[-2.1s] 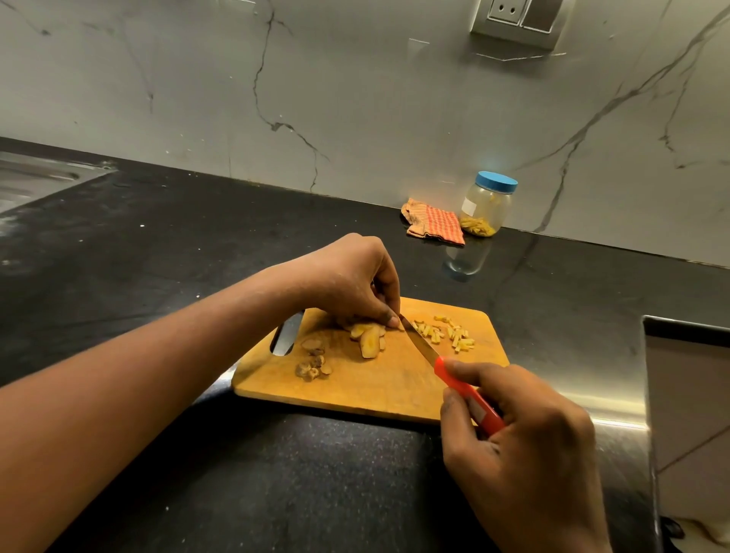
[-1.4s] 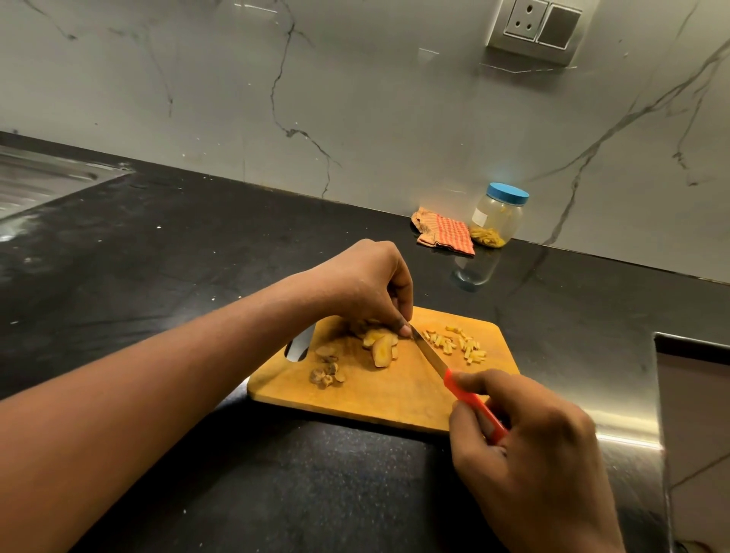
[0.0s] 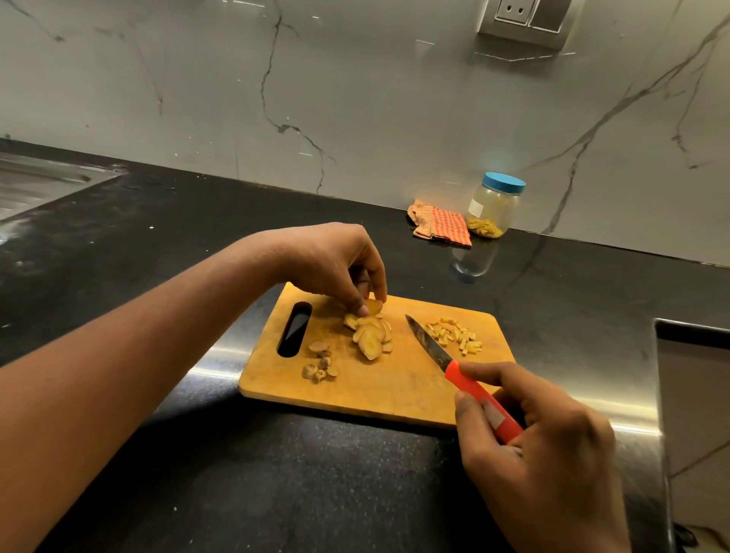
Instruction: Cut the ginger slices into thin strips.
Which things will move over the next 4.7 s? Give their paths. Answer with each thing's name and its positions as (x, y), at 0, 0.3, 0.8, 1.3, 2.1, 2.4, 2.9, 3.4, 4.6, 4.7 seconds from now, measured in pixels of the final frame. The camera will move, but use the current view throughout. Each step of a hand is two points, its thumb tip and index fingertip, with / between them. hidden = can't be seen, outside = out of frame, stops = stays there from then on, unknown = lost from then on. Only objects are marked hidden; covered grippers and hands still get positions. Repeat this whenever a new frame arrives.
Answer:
red-handled knife: (455, 372) (456, 370) (469, 366) (463, 368) (458, 374) (456, 371) (456, 372) (443, 366) (437, 364) (436, 360)
round ginger slice: (373, 307) (388, 293) (404, 326) (404, 330) (408, 333) stops
left hand: (371, 310)/(384, 302) (386, 289)/(391, 291) (410, 312)/(421, 307) (406, 325)/(415, 320) (406, 333)/(416, 318) (409, 336)/(418, 324) (410, 330)/(412, 325) stops
right hand: (449, 402)/(452, 367) (449, 402)/(453, 367) (457, 397)/(465, 360) (450, 401)/(461, 365) (447, 408)/(453, 371) (445, 404)/(450, 363) (446, 411)/(455, 374) (435, 394)/(430, 361) (432, 391)/(427, 360) (428, 385)/(421, 355)

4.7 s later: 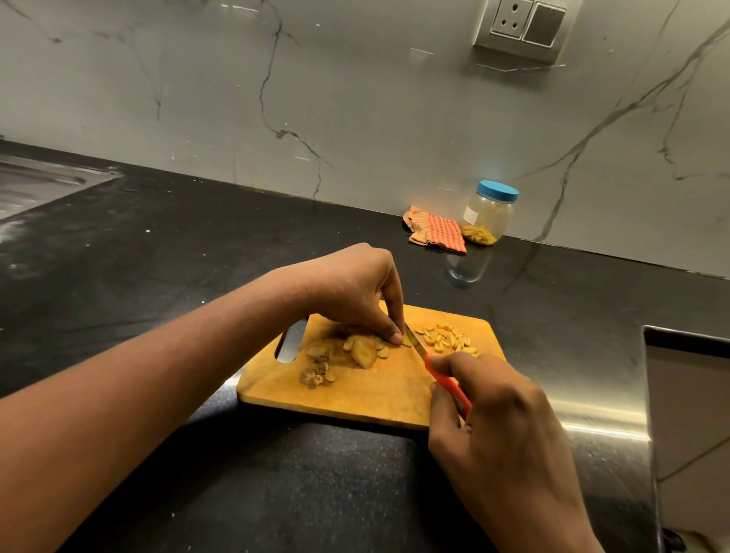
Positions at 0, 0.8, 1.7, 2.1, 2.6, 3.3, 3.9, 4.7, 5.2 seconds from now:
red-handled knife: (432, 366) (440, 372) (450, 370) (439, 375) (425, 366) (439, 378) (423, 366) (432, 387) (446, 381)
left hand: (406, 333)/(406, 328) (400, 331)/(405, 333) (399, 335)/(402, 335) (396, 332)/(403, 335) (398, 331)/(402, 334) (394, 333)/(398, 335) (395, 334)/(395, 337) (394, 313)/(395, 317) (378, 308)/(380, 303)
right hand: (424, 390)/(418, 360) (435, 407)/(434, 371) (446, 401)/(443, 366) (430, 406)/(427, 367) (409, 373)/(400, 343) (432, 426)/(427, 382) (415, 396)/(405, 364) (426, 433)/(423, 390) (437, 434)/(435, 390)

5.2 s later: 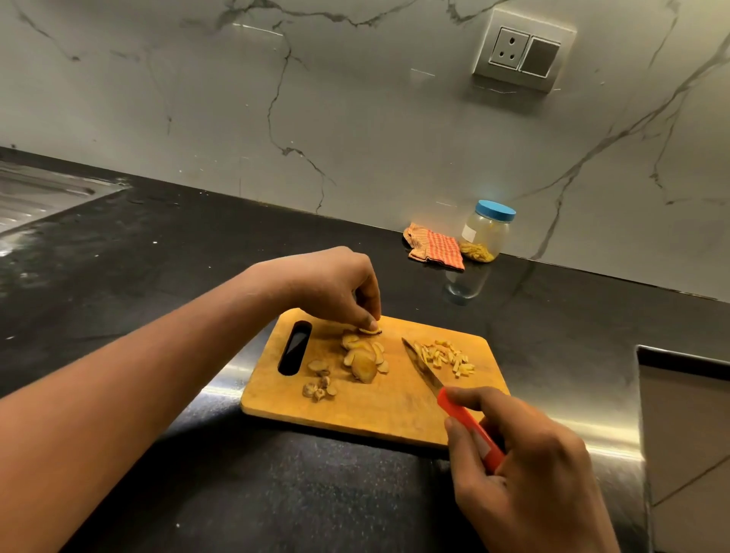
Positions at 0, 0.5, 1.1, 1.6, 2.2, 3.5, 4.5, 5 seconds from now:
red-handled knife: (445, 397) (450, 391) (459, 393) (458, 394) (452, 398) (431, 387) (454, 418) (440, 409)
oval ginger slice: (370, 330) (380, 326) (407, 353) (407, 360) stops
left hand: (379, 323)/(381, 318) (383, 325)/(390, 320) (416, 345)/(417, 341) (399, 320)/(407, 317) (394, 330)/(400, 326) (406, 356)/(406, 350) (410, 361)/(409, 355) (409, 363)/(407, 357)
right hand: (435, 449)/(434, 406) (440, 427)/(444, 392) (450, 426)/(457, 391) (449, 428)/(454, 394) (441, 430)/(443, 392) (423, 423)/(422, 394) (445, 474)/(443, 437) (428, 468)/(426, 425)

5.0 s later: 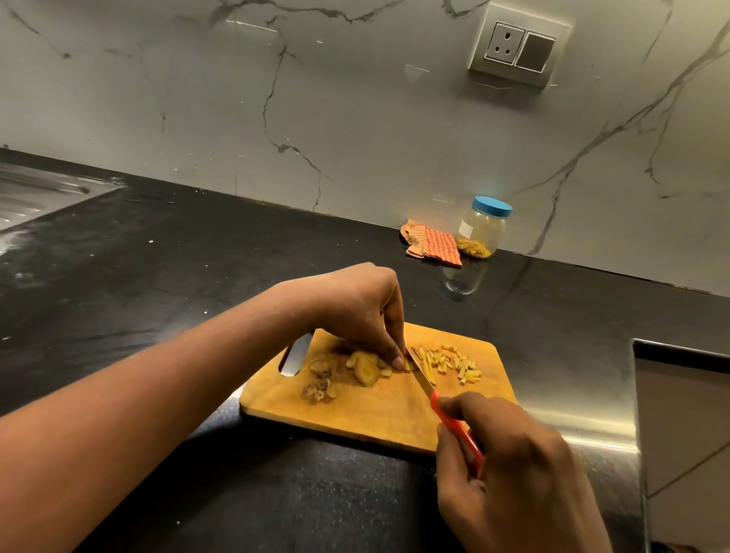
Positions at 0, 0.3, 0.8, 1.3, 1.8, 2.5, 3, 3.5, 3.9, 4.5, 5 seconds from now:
red-handled knife: (438, 404) (428, 391) (445, 407) (433, 397) (454, 412) (447, 385) (435, 392) (427, 395) (415, 380) (440, 395) (453, 402)
left hand: (407, 359)/(405, 353) (408, 358)/(403, 351) (405, 356)/(402, 350) (405, 358)/(403, 352) (405, 354)/(402, 348) (402, 351)/(398, 345) (395, 349)/(398, 348) (397, 348)/(397, 345) (393, 347)/(396, 348) (392, 343)/(397, 344) (370, 315)/(384, 313)
right hand: (427, 462)/(425, 420) (412, 439)/(411, 405) (429, 469)/(433, 426) (420, 444)/(419, 409) (444, 473)/(443, 435) (440, 410)/(450, 394) (418, 448)/(418, 412) (417, 445)/(416, 410) (407, 422)/(403, 398) (425, 466)/(424, 418) (440, 467)/(440, 425)

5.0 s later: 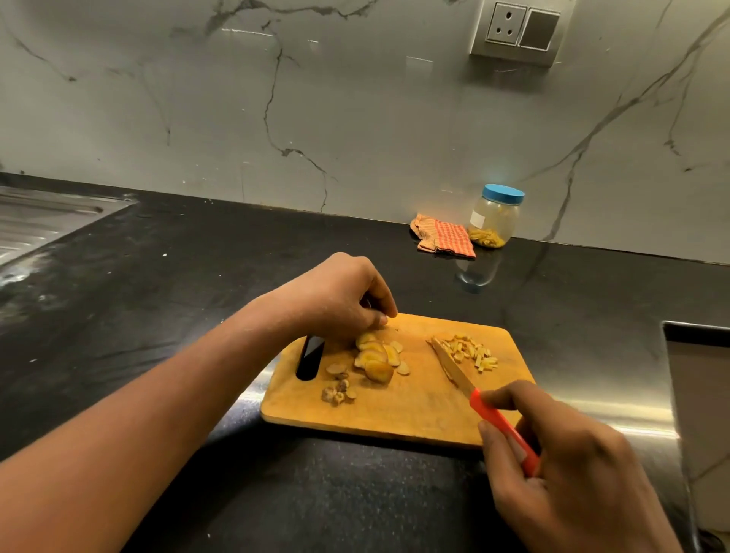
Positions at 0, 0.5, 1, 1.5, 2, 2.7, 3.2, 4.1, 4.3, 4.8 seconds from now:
red-handled knife: (478, 400) (466, 402) (478, 392) (505, 383) (484, 403) (492, 400) (491, 394) (481, 402) (480, 403) (473, 404)
small ginger slice: (396, 347) (396, 347) (402, 351) (420, 335) (423, 351) (429, 354) (428, 355) stops
left hand: (386, 315)/(400, 311) (394, 320)/(403, 321) (410, 346)/(410, 342) (427, 330)/(428, 325) (426, 341)/(430, 336) (433, 350)/(436, 348) (437, 351)/(437, 346) (422, 356)/(428, 352) stops
right hand: (469, 468)/(466, 425) (465, 439)/(463, 414) (470, 430)/(476, 401) (496, 417)/(501, 396) (484, 440)/(477, 422) (482, 431)/(483, 405) (487, 422)/(484, 393) (483, 443)/(471, 400) (482, 448)/(471, 403) (473, 450)/(460, 405)

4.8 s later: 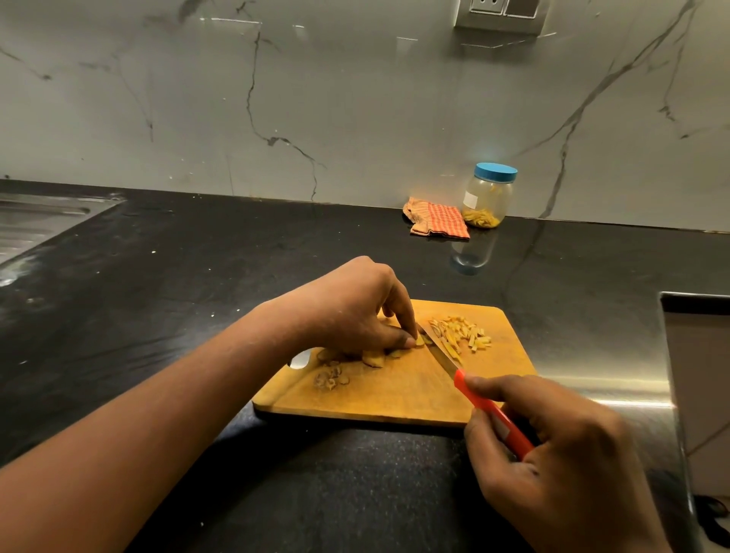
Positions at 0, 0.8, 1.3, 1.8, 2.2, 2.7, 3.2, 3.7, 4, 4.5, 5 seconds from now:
red-handled knife: (463, 382) (473, 386) (464, 387) (450, 374) (472, 384) (460, 387) (466, 395) (459, 387) (448, 385) (471, 391) (455, 389)
right hand: (464, 428)/(451, 384) (477, 444)/(462, 403) (461, 446)/(449, 402) (447, 420)/(437, 384) (468, 448)/(453, 407) (457, 441)/(444, 404) (469, 453)/(454, 413) (451, 448)/(439, 409) (440, 433)/(430, 396) (477, 449)/(457, 410) (448, 444)/(437, 409)

